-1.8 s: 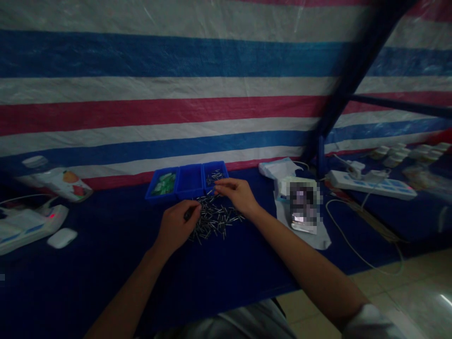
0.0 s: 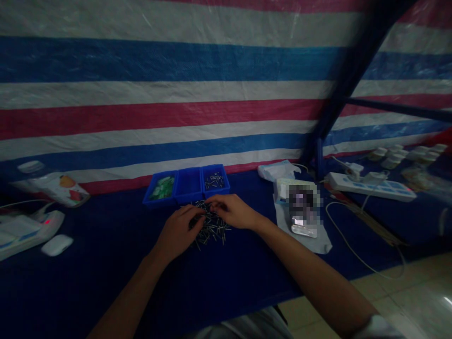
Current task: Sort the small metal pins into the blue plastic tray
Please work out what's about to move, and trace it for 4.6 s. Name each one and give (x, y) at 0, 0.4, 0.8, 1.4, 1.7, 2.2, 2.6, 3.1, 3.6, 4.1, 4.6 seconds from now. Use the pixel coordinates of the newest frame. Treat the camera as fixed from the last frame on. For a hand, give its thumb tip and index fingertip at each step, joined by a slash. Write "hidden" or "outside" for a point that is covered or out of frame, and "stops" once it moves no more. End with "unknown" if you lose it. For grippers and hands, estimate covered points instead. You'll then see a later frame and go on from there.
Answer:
small metal pin: (205, 202) (221, 189) hidden hidden hidden hidden hidden hidden hidden hidden hidden
small metal pin: hidden hidden hidden hidden hidden hidden hidden (203, 213) (206, 209) (216, 192) hidden
right hand: (216, 209)/(203, 205) (220, 188)/(226, 199) (222, 201)/(219, 201) (220, 206)/(214, 204) (214, 212)/(205, 207) (213, 226)/(210, 220) (208, 222)/(210, 219) (207, 216)/(207, 215) (206, 207)/(208, 210) (214, 190)/(219, 200) (221, 183)/(221, 193)

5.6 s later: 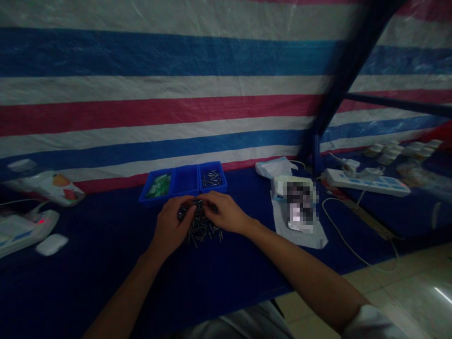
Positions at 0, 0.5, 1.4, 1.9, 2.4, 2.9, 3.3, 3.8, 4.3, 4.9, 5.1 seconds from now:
small metal pin: (197, 199) (214, 188) hidden hidden hidden hidden hidden hidden hidden hidden hidden
small metal pin: hidden hidden hidden hidden hidden hidden hidden (204, 195) (213, 186) hidden hidden
left hand: (193, 206)/(193, 199) (194, 207)/(194, 196) (201, 212)/(202, 209) (201, 214)/(203, 210) (200, 211)/(201, 211) (197, 208)/(198, 210) (199, 210)/(200, 211) (197, 207)/(197, 207) (198, 209)/(199, 209) (201, 216)/(203, 212) (204, 210)/(206, 207)
right hand: (205, 209)/(194, 200) (213, 185)/(220, 198) (218, 212)/(213, 213) (215, 206)/(213, 209) (209, 203)/(206, 205) (210, 205)/(201, 202) (203, 214)/(195, 208) (207, 197)/(203, 193) (214, 184)/(213, 188) (214, 208)/(210, 208) (213, 205)/(207, 202)

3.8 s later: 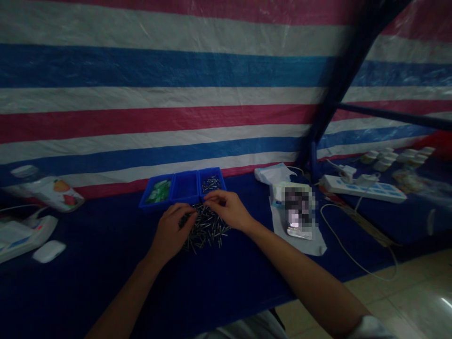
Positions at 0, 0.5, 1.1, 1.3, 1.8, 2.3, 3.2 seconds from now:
small metal pin: (203, 201) (213, 191) hidden hidden hidden hidden hidden
left hand: (197, 213)/(197, 212) (198, 215)/(199, 215) (200, 222)/(202, 218) (204, 216)/(205, 212) (198, 208)/(200, 207) (199, 215)/(200, 213) (188, 209)/(189, 209)
right hand: (206, 203)/(203, 199) (214, 189)/(213, 194) (214, 213)/(210, 214) (212, 210)/(206, 208) (208, 207)/(198, 199) (206, 215)/(192, 206) (210, 200)/(211, 205)

